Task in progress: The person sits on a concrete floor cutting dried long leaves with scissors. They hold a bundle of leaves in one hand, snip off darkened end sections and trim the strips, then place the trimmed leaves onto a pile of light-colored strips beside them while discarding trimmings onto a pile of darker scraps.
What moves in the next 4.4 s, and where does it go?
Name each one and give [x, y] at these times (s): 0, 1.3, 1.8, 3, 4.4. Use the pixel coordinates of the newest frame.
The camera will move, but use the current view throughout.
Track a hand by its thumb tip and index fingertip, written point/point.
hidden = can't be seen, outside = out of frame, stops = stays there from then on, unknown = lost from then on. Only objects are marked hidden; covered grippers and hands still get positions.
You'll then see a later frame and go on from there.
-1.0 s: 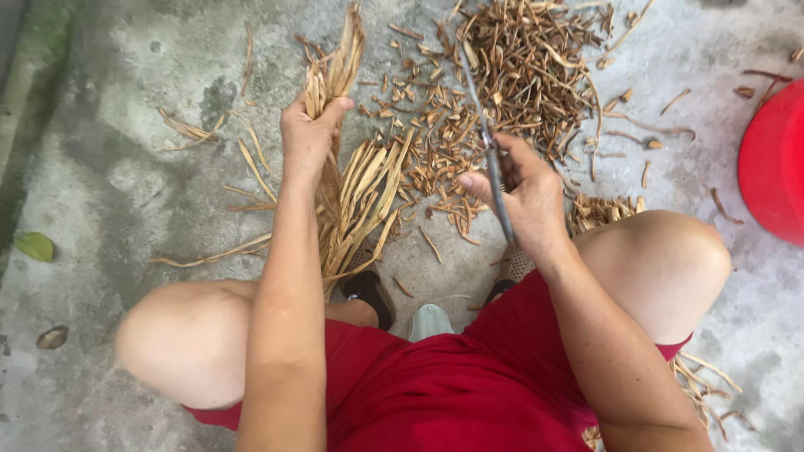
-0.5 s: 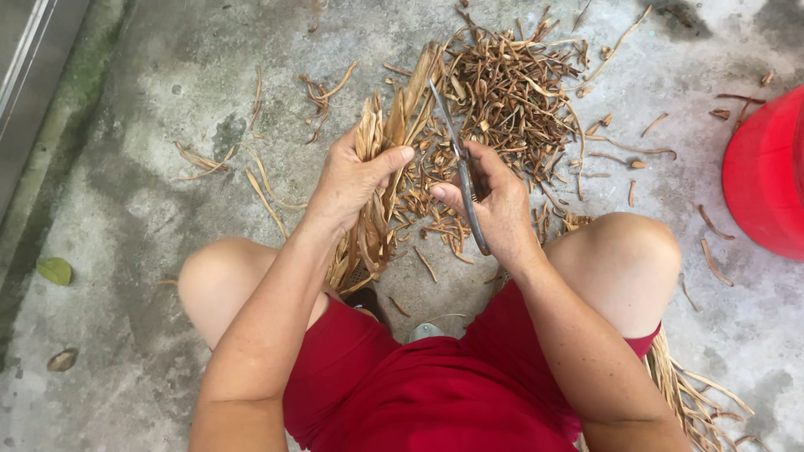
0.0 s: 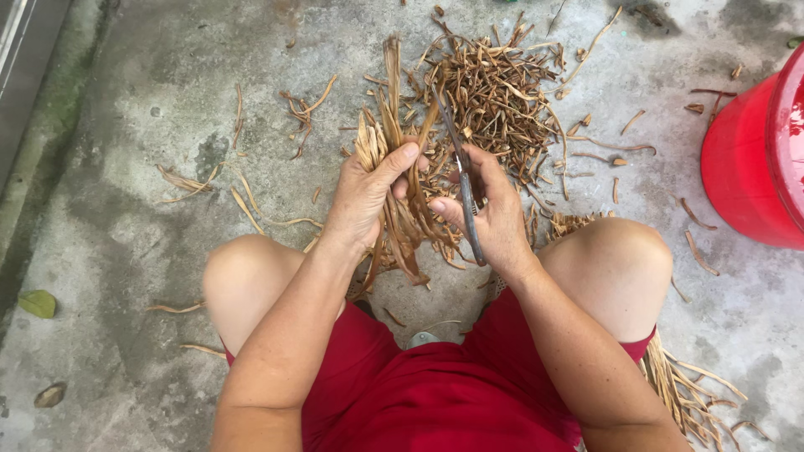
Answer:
large metal scissors: [461, 166] [519, 129] [524, 125] [533, 119] [472, 163]
thick bundle of dried leaves: [392, 169] [424, 172] [438, 173] [419, 175] [391, 179]
left hand: [411, 150]/[418, 142] [450, 170]/[451, 161] [468, 193]/[457, 162] [442, 170]/[440, 157] [426, 177]/[419, 146]
right hand: [431, 206]/[460, 150] [467, 163]/[495, 128] [472, 161]/[499, 128] [480, 157]/[504, 124] [460, 205]/[472, 153]

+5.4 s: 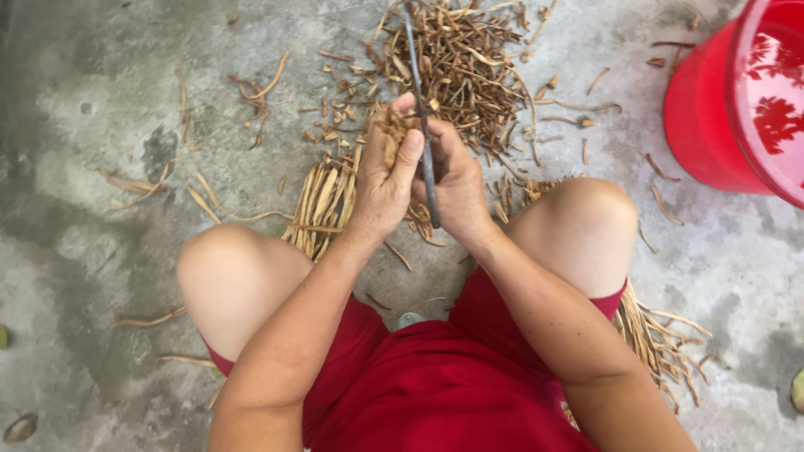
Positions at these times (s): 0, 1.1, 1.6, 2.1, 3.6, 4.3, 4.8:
large metal scissors: [422, 119] [771, 150] outside hidden hidden [488, 119] [474, 112]
thick bundle of dried leaves: [394, 141] [583, 117] outside hidden hidden hidden hidden
left hand: [417, 132]/[408, 97] [450, 151]/[439, 138] [418, 110]/[409, 74] [313, 111]/[305, 92] [275, 151]/[275, 151] [313, 213]/[301, 205] [322, 214]/[311, 206]
right hand: [400, 173]/[414, 120] [699, 130]/[722, 126] outside unknown

